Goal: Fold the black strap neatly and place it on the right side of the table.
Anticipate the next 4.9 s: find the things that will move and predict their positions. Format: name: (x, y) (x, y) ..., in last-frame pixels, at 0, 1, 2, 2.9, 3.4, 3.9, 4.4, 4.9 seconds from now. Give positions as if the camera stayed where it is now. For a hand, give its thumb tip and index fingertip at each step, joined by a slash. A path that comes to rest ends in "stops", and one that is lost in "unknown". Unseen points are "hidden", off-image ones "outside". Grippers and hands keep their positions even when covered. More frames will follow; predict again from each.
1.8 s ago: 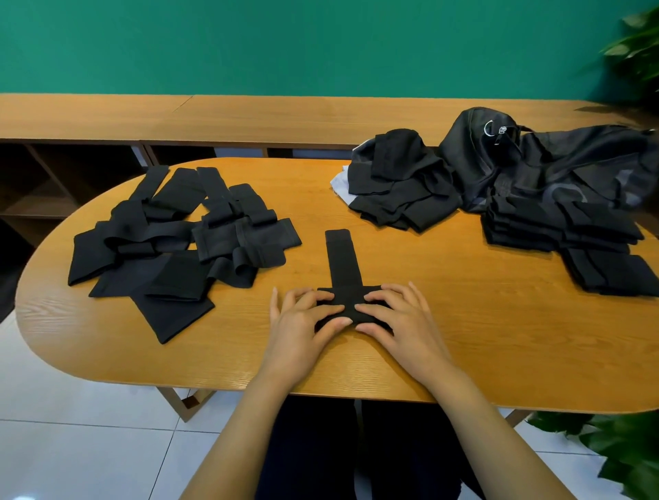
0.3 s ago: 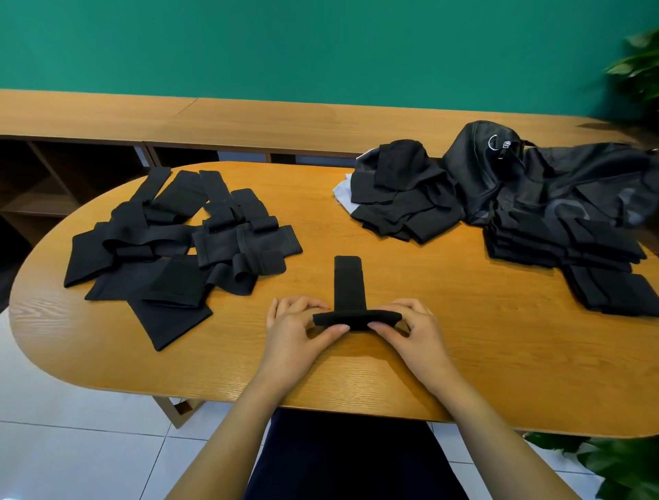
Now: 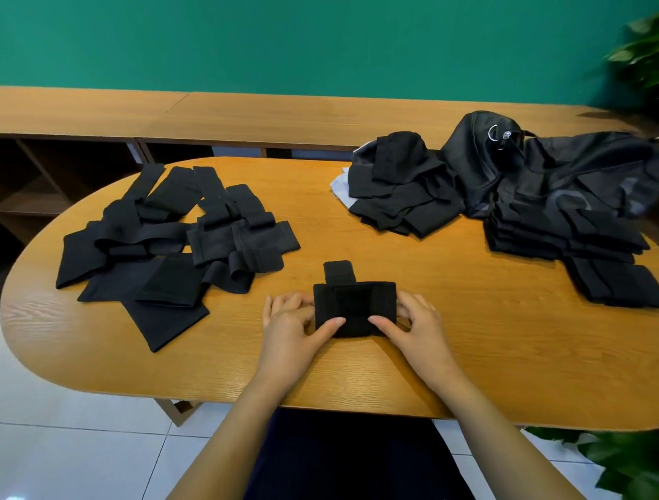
black wrist strap: (355, 306) (353, 302) (352, 306) (349, 304) (355, 301) (383, 290) (642, 274) (634, 278)
left hand: (341, 316)/(332, 317) (350, 314)/(344, 300) (347, 314)/(346, 303) (335, 302)/(309, 304) (332, 297)/(337, 296) (356, 301)/(360, 289) (381, 301)/(368, 267) (383, 303)/(367, 270)
right hand: (370, 317)/(377, 292) (365, 305)/(353, 297) (356, 310)/(355, 296) (364, 303)/(385, 257) (372, 299)/(373, 282) (369, 342)/(382, 325) (599, 296)/(618, 276) (600, 299)/(599, 296)

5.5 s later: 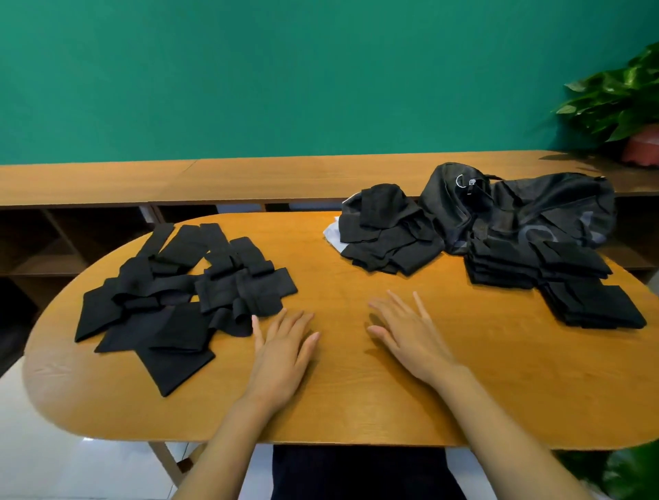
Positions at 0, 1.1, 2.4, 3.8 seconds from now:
black wrist strap: (271, 287) (320, 327) (329, 297) (366, 363)
black wrist strap: (219, 291) (230, 292) (220, 306) (226, 307)
left hand: (316, 332)/(313, 307) (253, 316)/(250, 312) (268, 271)/(261, 268) (347, 349)/(351, 330)
right hand: (367, 324)/(365, 297) (331, 329)/(334, 326) (287, 268)/(284, 275) (373, 365)/(375, 355)

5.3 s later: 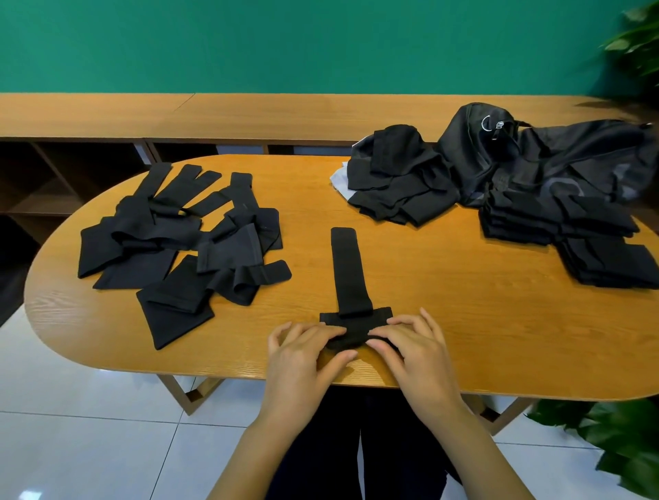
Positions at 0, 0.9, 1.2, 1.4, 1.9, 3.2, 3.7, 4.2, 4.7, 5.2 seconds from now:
black wrist strap: (356, 325) (358, 312) (354, 313) (353, 315) (350, 314) (350, 323) (353, 321) (353, 316) (352, 307) (351, 315)
left hand: (354, 349)/(346, 326) (334, 328)/(317, 286) (333, 328)/(306, 280) (332, 325)/(309, 282) (352, 341)/(348, 306) (350, 336)/(348, 321) (346, 325)/(347, 316) (344, 320)/(344, 311) (331, 315)/(303, 269) (353, 345)/(345, 295)
right hand: (374, 334)/(369, 327) (381, 322)/(391, 282) (375, 322)/(399, 273) (373, 319)/(392, 275) (361, 326)/(357, 299) (365, 322)/(357, 324) (357, 329)/(356, 318) (362, 326)/(362, 301) (370, 314)/(392, 271) (367, 312)/(359, 288)

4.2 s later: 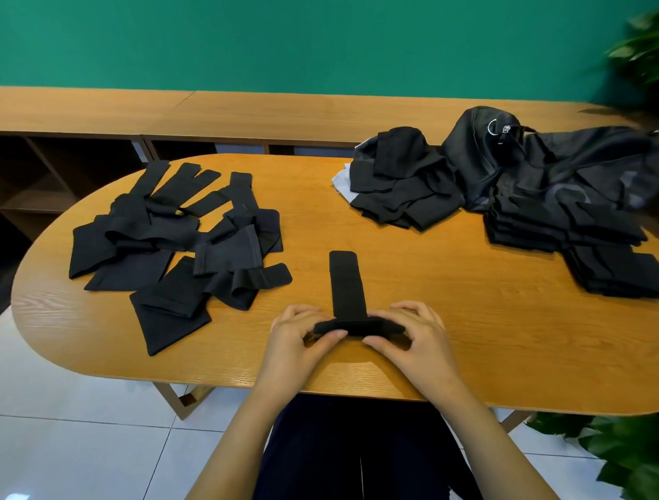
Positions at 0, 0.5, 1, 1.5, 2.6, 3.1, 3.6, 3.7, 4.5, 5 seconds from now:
black wrist strap: (356, 324) (355, 314) (355, 322) (357, 321) (357, 331) (355, 319) (360, 313) (360, 312) (366, 294) (472, 265)
left hand: (347, 328)/(347, 318) (333, 322)/(305, 274) (356, 354)/(347, 301) (346, 333)/(350, 321) (351, 342)/(346, 319) (339, 325)/(341, 313) (340, 327)/(320, 327) (340, 325)/(316, 315) (357, 311)/(351, 298) (430, 291)/(412, 265)
right hand: (366, 335)/(366, 308) (374, 322)/(397, 277) (371, 319)/(362, 294) (356, 353)/(357, 306) (366, 335)/(360, 324) (373, 332)/(380, 295) (377, 317)/(404, 271) (378, 313)/(395, 276) (375, 331)/(369, 320) (478, 300)/(483, 294)

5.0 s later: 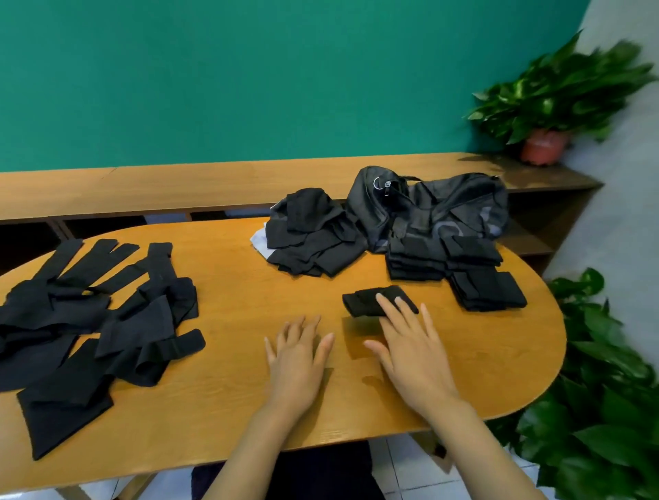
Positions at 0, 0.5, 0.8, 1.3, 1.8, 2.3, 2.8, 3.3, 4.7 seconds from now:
black wrist strap: (378, 301) (493, 278) (486, 280) (485, 275) (485, 280) stops
black wrist strap: (70, 377) (70, 377) (70, 377) (70, 377) (70, 377) (70, 377) (70, 377) (126, 363) (206, 366)
black wrist strap: (57, 423) (57, 423) (57, 423) (57, 423) (57, 423) (57, 423) (57, 423) (57, 423) (202, 411)
left hand: (329, 333)/(318, 311) (370, 333)/(357, 312) (364, 332)/(356, 312) (363, 333)/(358, 317) (362, 333)/(359, 320) (355, 327)/(353, 310) (211, 337)/(211, 318) (122, 345)/(128, 330) (142, 359)/(151, 340)
right hand: (366, 335)/(380, 327) (488, 300)/(495, 289) (483, 306)/(488, 304) (473, 300)/(472, 275) (484, 302)/(467, 293) (421, 312)/(418, 282) (249, 355)/(243, 329) (201, 364)/(195, 333) (177, 395)/(171, 351)

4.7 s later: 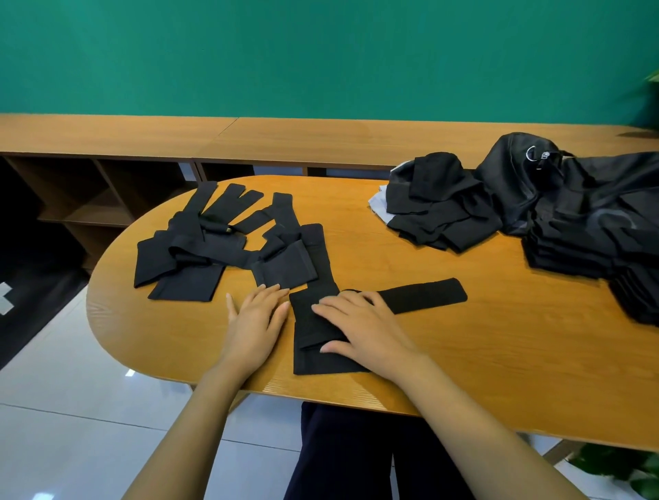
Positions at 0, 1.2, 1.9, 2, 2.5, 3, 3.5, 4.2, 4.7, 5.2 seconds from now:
black wrist strap: (324, 318) (389, 334) (372, 344) (373, 344) (376, 334) (383, 343) (381, 334) (380, 341) (385, 345) (385, 328)
black wrist strap: (321, 358) (277, 330) (252, 328) (252, 326) (274, 330) stops
left hand: (284, 300)/(287, 284) (371, 319)/(376, 314) (308, 296)/(305, 284) (311, 296)/(308, 285) (345, 321)/(345, 300) (379, 369)/(372, 351) (377, 343)/(372, 346) (376, 347)/(369, 346) (373, 347)/(370, 341) (364, 337)/(348, 296)
right hand: (318, 340)/(311, 298) (411, 299)/(409, 276) (375, 285)/(369, 277) (361, 306)/(363, 280) (390, 340)/(383, 307) (405, 381)/(395, 346) (389, 354)/(382, 345) (393, 351)/(388, 336) (401, 347)/(394, 332) (403, 339)/(416, 303)

